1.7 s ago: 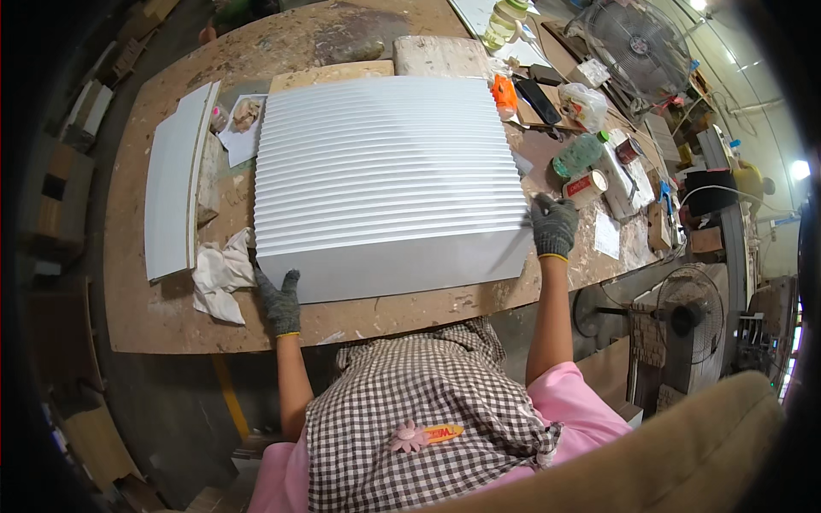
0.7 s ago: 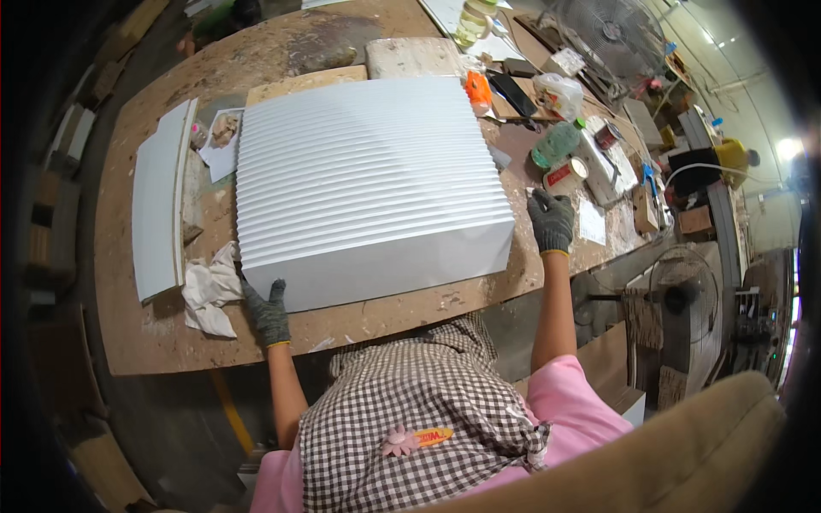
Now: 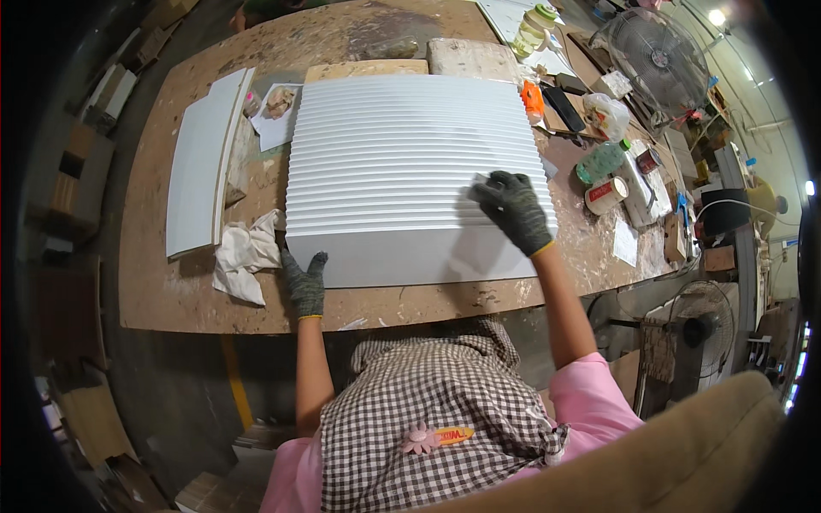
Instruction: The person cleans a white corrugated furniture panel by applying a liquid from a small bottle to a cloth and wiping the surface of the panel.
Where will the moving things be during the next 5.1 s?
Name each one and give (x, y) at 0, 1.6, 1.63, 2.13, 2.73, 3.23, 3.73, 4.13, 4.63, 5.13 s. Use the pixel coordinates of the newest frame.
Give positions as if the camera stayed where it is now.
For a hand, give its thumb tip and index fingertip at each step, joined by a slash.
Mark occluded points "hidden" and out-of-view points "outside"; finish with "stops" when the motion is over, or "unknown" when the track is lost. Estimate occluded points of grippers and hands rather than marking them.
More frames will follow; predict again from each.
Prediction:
small grey sandpaper piece: (480, 181) (559, 229) (571, 232) (431, 224) hidden hidden hidden hidden hidden hidden
left hand: (325, 252)/(284, 243) (317, 252)/(280, 242) (317, 251)/(280, 241) (318, 251)/(282, 239) (331, 260)/(294, 242) (332, 259)/(297, 240) (325, 255)/(293, 251) (326, 256)/(294, 251) (315, 263)/(284, 257) (310, 266)/(284, 258)
right hand: (487, 201)/(477, 190) (552, 237)/(560, 223) (558, 237)/(566, 224) (437, 245)/(441, 228) (568, 233)/(575, 224) (304, 245)/(299, 229) (481, 215)/(484, 203) (398, 207)/(385, 201) (442, 186)/(449, 191) (497, 161)/(503, 149)

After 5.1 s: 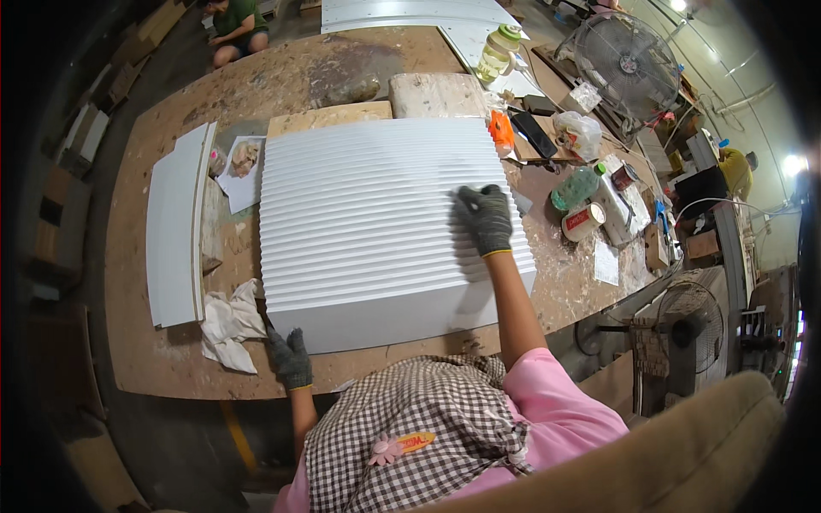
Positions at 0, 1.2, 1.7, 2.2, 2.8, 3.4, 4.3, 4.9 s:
white cloth rag: (231, 326) (231, 326) (231, 326) (231, 326) (228, 315) (226, 320) (354, 260) (407, 264)
left hand: (293, 328)/(266, 322) (292, 332)/(268, 324) (292, 334)/(267, 326) (294, 332)/(267, 322) (251, 328)/(215, 327) (210, 336)/(201, 324) (307, 328)/(262, 317) (310, 322)/(267, 314)
right hand: (467, 204)/(472, 191) (508, 172)/(511, 160) (448, 189)/(451, 185) (402, 193)/(405, 189) (449, 194)/(452, 191) (576, 241)/(593, 232) (336, 283)/(333, 246) (398, 271)/(400, 252)

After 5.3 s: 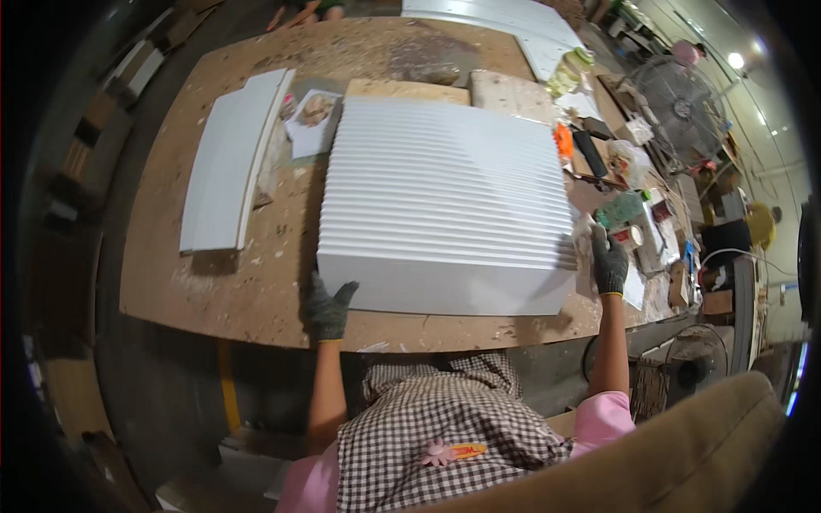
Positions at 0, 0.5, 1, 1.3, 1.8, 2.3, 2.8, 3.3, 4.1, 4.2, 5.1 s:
white cloth rag: (588, 237) (319, 218) (387, 218) (305, 241) (365, 174) (384, 173) (576, 180) (369, 131) (384, 163) (373, 166) (482, 150)
left hand: (353, 284)/(311, 274) (356, 276)/(316, 260) (366, 280)/(324, 267) (364, 278)/(321, 255) (366, 281)/(325, 270) (349, 283)/(312, 272) (348, 288)/(312, 280) (355, 292)/(314, 285) (354, 212)/(330, 201) stops
right hand: (592, 232)/(594, 238) (301, 218)/(293, 209) (384, 246)/(394, 215) (313, 216)/(317, 211) (348, 188)/(360, 159) (403, 178)/(397, 162) (576, 156)/(581, 157) (345, 135)/(345, 126) (372, 164)/(373, 160) (365, 166)/(367, 161) (482, 159)/(489, 142)

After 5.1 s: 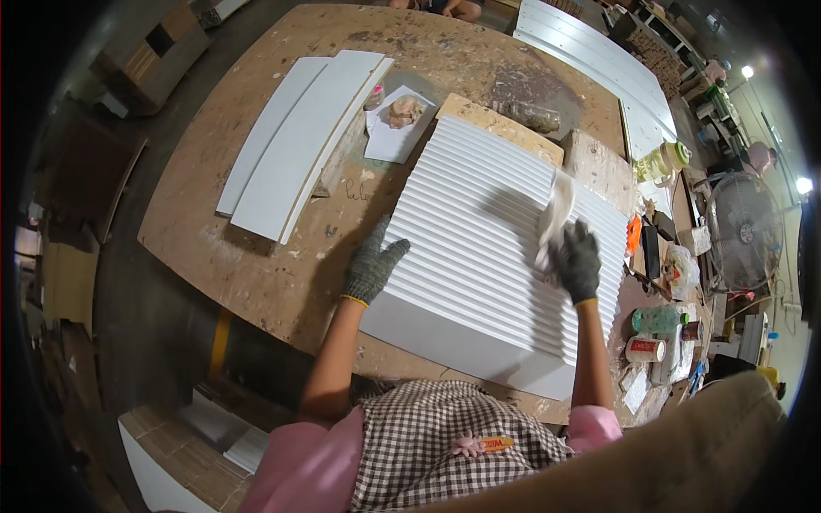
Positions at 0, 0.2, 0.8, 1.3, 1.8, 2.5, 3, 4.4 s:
white cloth rag: (557, 221) (524, 203) (518, 195) (551, 174) (622, 217) (487, 147) (634, 230) (564, 323)
left hand: (408, 244)/(387, 218) (412, 242)/(390, 215) (402, 246)/(381, 221) (406, 245)/(383, 222) (404, 246)/(383, 221) (400, 247)/(382, 222) (397, 242)/(380, 219) (398, 230)/(378, 209)
right hand: (555, 233)/(567, 217) (509, 224)/(521, 202) (534, 217)/(541, 195) (542, 180)/(549, 180) (625, 247)/(629, 240) (440, 121)/(439, 118) (633, 251)/(636, 256) (539, 329)/(555, 317)

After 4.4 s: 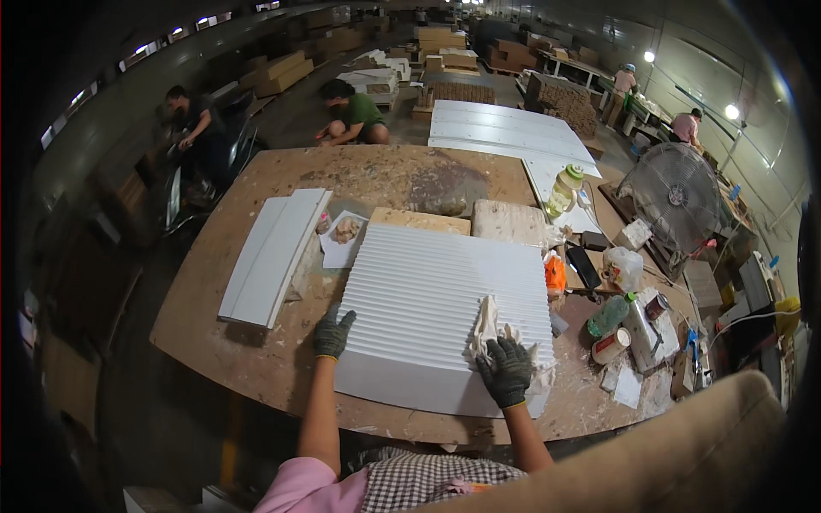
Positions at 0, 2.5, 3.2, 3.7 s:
white cloth rag: (503, 345) (518, 340) (519, 288) (544, 287)
left hand: (354, 313)/(339, 302) (342, 329)/(340, 316) (336, 333)/(335, 320) (334, 334)/(332, 322)
right hand: (483, 358)/(493, 343) (475, 313)/(483, 308) (511, 309)/(512, 304) (535, 311)/(535, 304)

